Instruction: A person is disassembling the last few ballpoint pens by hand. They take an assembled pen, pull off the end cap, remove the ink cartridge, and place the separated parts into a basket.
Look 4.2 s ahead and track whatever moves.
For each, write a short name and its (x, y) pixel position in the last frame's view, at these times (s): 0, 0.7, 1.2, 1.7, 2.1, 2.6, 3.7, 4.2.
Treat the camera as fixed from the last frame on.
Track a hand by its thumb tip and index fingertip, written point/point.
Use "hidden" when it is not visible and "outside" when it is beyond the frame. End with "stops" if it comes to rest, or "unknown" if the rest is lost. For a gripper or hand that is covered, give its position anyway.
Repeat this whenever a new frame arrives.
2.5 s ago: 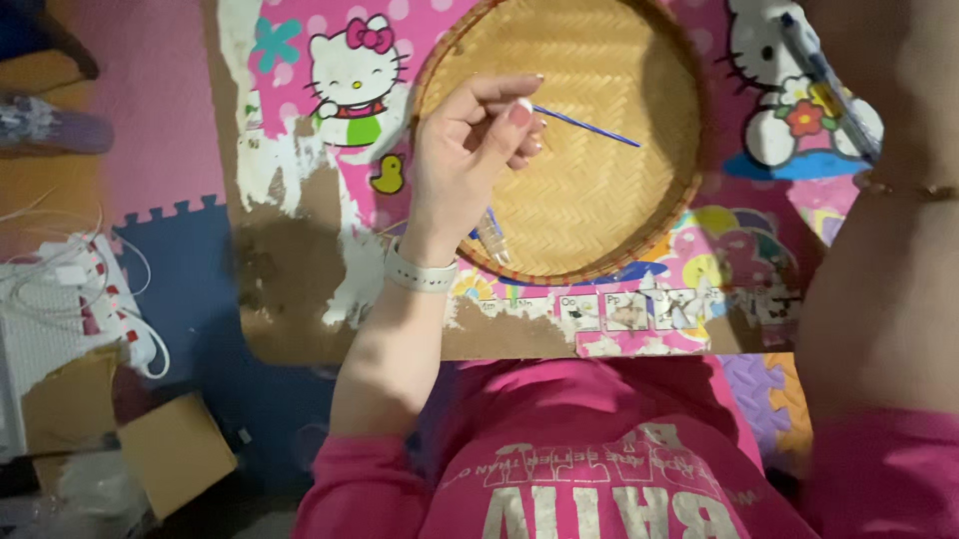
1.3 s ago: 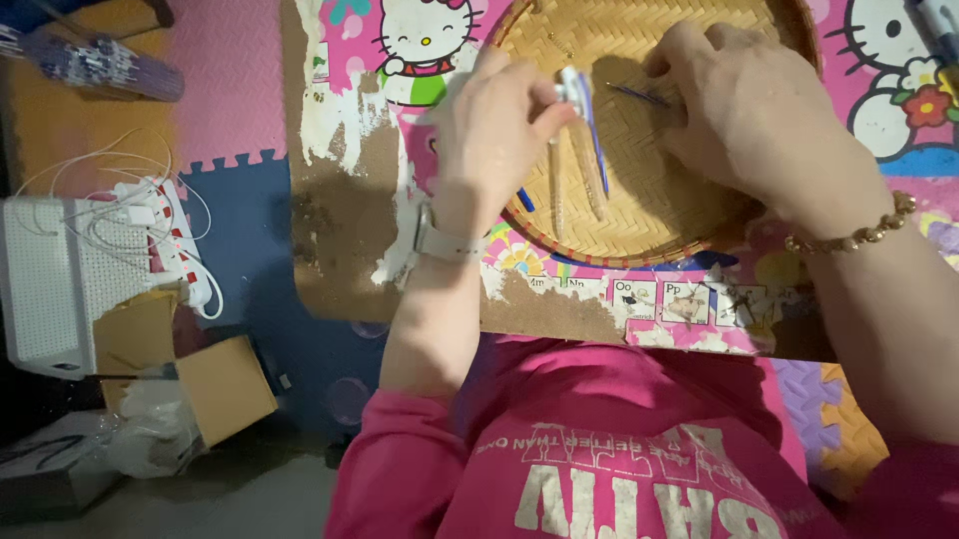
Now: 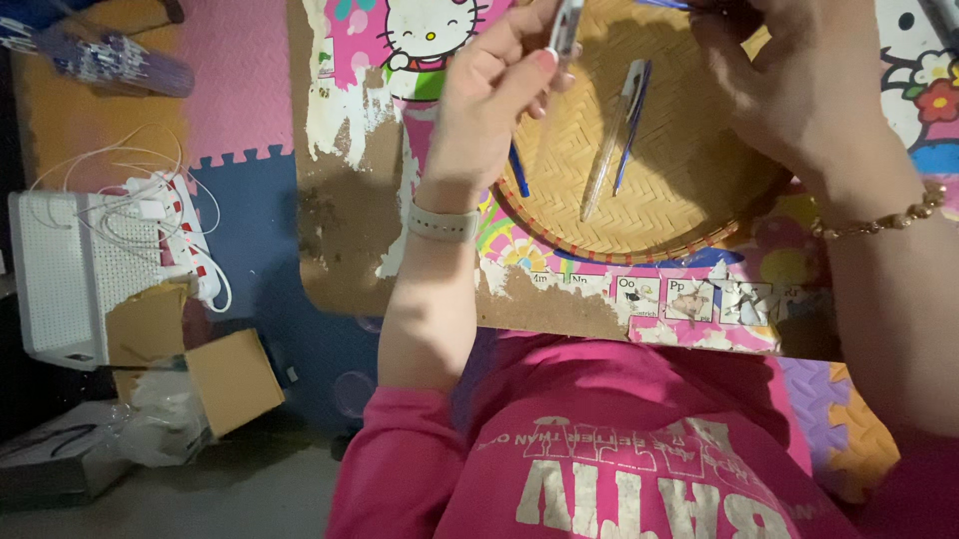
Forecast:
clear pen barrel with white clip: (554, 67) (463, 82) (568, 51) (609, 82) (630, 91) (616, 66) (418, 249) (405, 254)
blue ink cartridge: (667, 4) hidden hidden outside (770, 6) (775, 36) hidden (582, 148)
left hand: (551, 62)/(562, 14) (440, 14)/(438, 29) (565, 60)/(576, 13) (604, 96)/(623, 49) (622, 102)/(640, 63) (607, 78)/(620, 31) (404, 243)/(402, 211) (391, 248)/(393, 214)
right hand: (701, 18)/(702, 16) (594, 43)/(620, 47) outside/(846, 1) (687, 21)/(689, 19) (684, 43)/(692, 34) (702, 39)/outside (603, 167)/(618, 161) (551, 188)/(561, 162)

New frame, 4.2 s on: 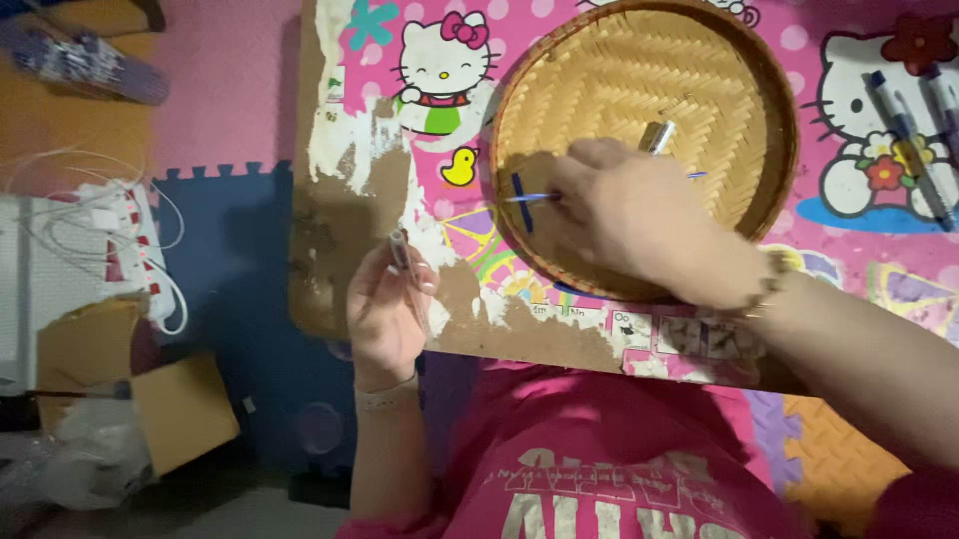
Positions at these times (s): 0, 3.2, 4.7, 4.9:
clear pen barrel with white clip: (408, 277) (481, 202) (625, 150) (630, 153)
blue ink cartridge: (599, 186) hidden (734, 105) (740, 90)
left hand: (393, 270)/(398, 237) (484, 204)/(497, 180) (615, 156)/(630, 115) (621, 161)/(640, 120)

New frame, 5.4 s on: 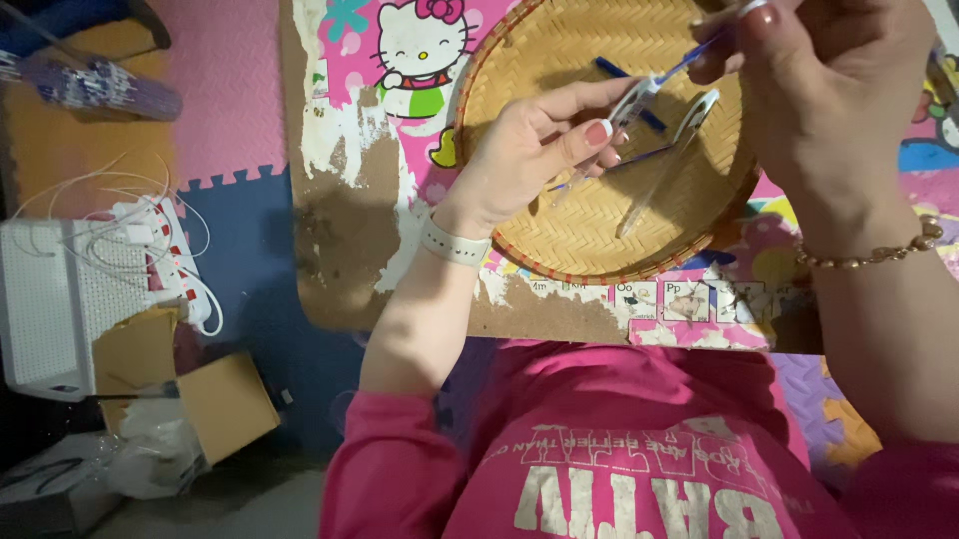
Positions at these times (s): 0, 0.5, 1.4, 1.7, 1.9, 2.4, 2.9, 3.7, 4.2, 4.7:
clear pen barrel with white clip: (611, 130) (599, 148) (544, 110) (554, 113) (560, 112) (592, 124) (599, 128) (599, 145) (603, 151) (593, 151)
blue ink cartridge: (677, 67) (605, 155) (565, 119) (573, 123) (577, 127) (595, 139) (597, 144) (593, 169) stops
blue pen end cap: (616, 70) (616, 70) (613, 73) (622, 48) (629, 29) (683, 39) (683, 38) (679, 46) (682, 53) (678, 55)
left hand: (608, 134)/(631, 85) (612, 136)/(632, 99) (559, 82)/(567, 37) (577, 94)/(582, 46) (581, 98)/(590, 52) (599, 118)/(617, 72) (604, 126)/(622, 78) (618, 145)/(637, 89) (622, 151)/(641, 97) (622, 149)/(644, 93)
right hand: (750, 13)/(736, 6) (661, 63)/(670, 50) (635, 76)/(623, 55) (626, 70)/(606, 59) (651, 52)/(623, 38) (697, 40)/(701, 6) (701, 40)/(703, 0) (679, 48)/(702, 17) (687, 56)/(703, 6) (685, 48)/(711, 31)

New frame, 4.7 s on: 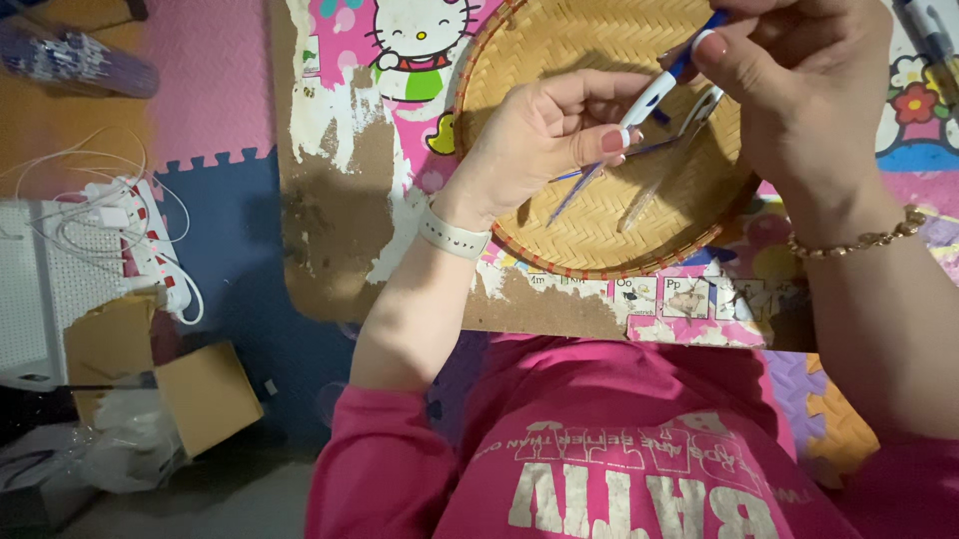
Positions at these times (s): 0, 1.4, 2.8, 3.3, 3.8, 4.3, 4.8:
clear pen barrel with white clip: (614, 141) (611, 141) (939, 50) (912, 90) stops
clear pen barrel with white clip: (670, 157) (670, 157) (670, 157) (674, 137) (563, 35) (559, 47) (562, 51)
blue ink cartridge: (625, 156) (625, 156) (625, 156) (625, 156) (625, 156) (603, 162) (614, 158)
blue pen end cap: (694, 45) (655, 85) hidden hidden hidden hidden hidden
left hand: (631, 142)/(655, 84) (621, 143)/(641, 91) (607, 97)/(607, 55) (642, 153)/(643, 131) (575, 69)/(576, 34) (556, 54)/(571, 32) (558, 57)/(573, 40)
right hand: (700, 38)/(727, 21) (671, 65)/(680, 67) (898, 22)/outside (729, 103)/(714, 92) (677, 109)/(676, 97) (617, 160)/(643, 135) (658, 76)/(654, 59)

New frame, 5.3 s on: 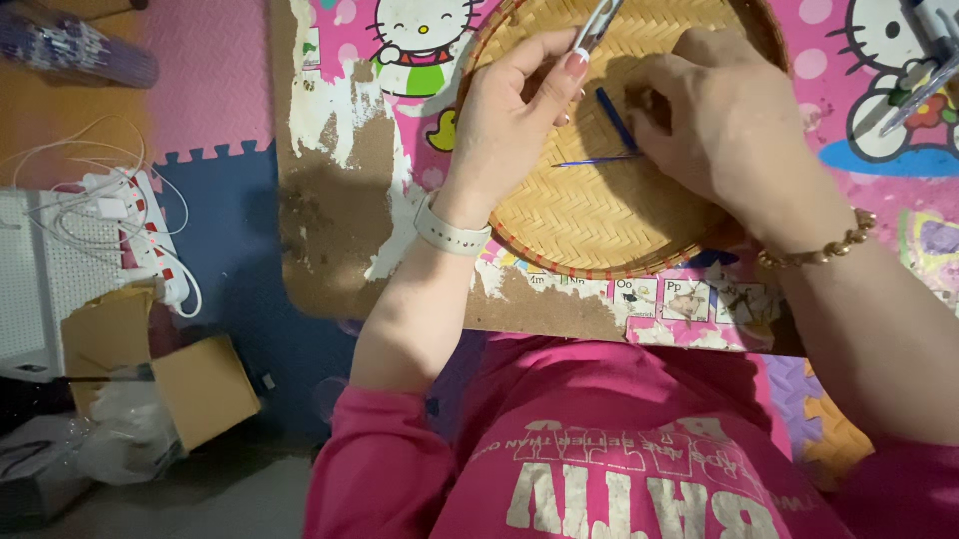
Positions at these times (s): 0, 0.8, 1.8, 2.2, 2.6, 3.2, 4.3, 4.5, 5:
clear pen barrel with white clip: (581, 52) (631, 84) (629, 82) (590, 55) (592, 51) (591, 52) (606, 61) (614, 66) (616, 71)
blue ink cartridge: (611, 159) (611, 159) (611, 159) (611, 159) (612, 162) (628, 187) outside outside outside
left hand: (578, 61)/(591, 49) (621, 103)/(634, 78) (623, 102)/(634, 73) (589, 75)/(599, 44) (589, 71)/(601, 42) (588, 72)/(602, 47) (602, 87)/(611, 58) (605, 94)/(614, 63) (608, 97)/(613, 64)
right hand: (639, 102)/(634, 88) (713, 29)/(718, 33) (694, 34)/(693, 42) (643, 144)/(658, 132) (631, 163)/(647, 145) (661, 172)/(687, 155) outside outside outside

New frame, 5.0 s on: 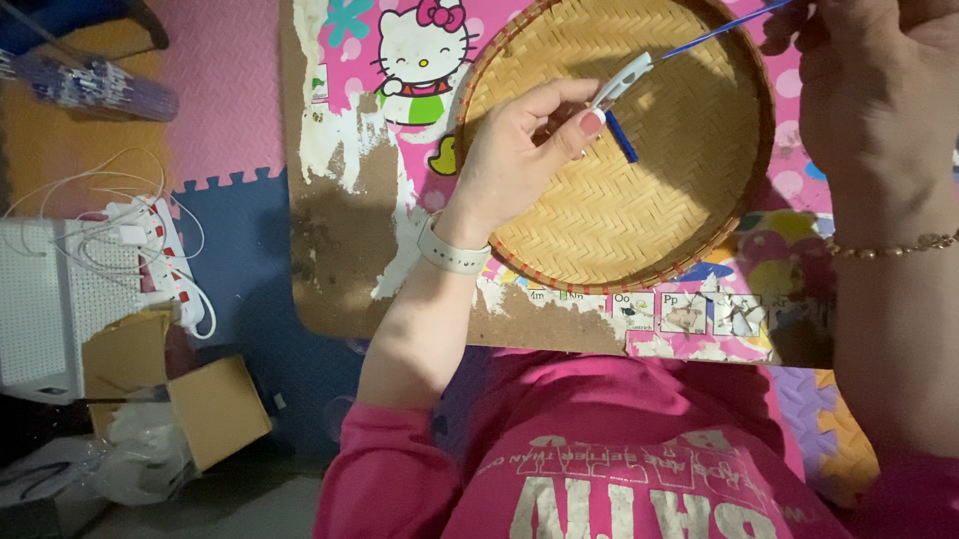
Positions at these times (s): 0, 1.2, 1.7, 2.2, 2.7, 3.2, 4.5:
clear pen barrel with white clip: (602, 99) (600, 114) (574, 98) (605, 120) (611, 122) (613, 130) (611, 144)
blue ink cartridge: (727, 28) (590, 134) (565, 124) (590, 140) (592, 148) (591, 156) (588, 169)
blue pen end cap: (620, 135) (620, 135) (612, 135) (714, 37) (705, 45) (707, 55) (690, 65)
left hand: (597, 122)/(601, 91) (602, 127)/(611, 99) (576, 101)/(583, 78) (607, 132)/(611, 102) (609, 143)/(612, 105) (615, 149)/(615, 111) (616, 156)/(619, 119)
right hand: outside/(824, 10) (663, 80)/(648, 44) (623, 143)/(593, 102) (746, 27)/outside (730, 39)/(728, 18) (727, 50)/(724, 17) (713, 46)/(717, 29)

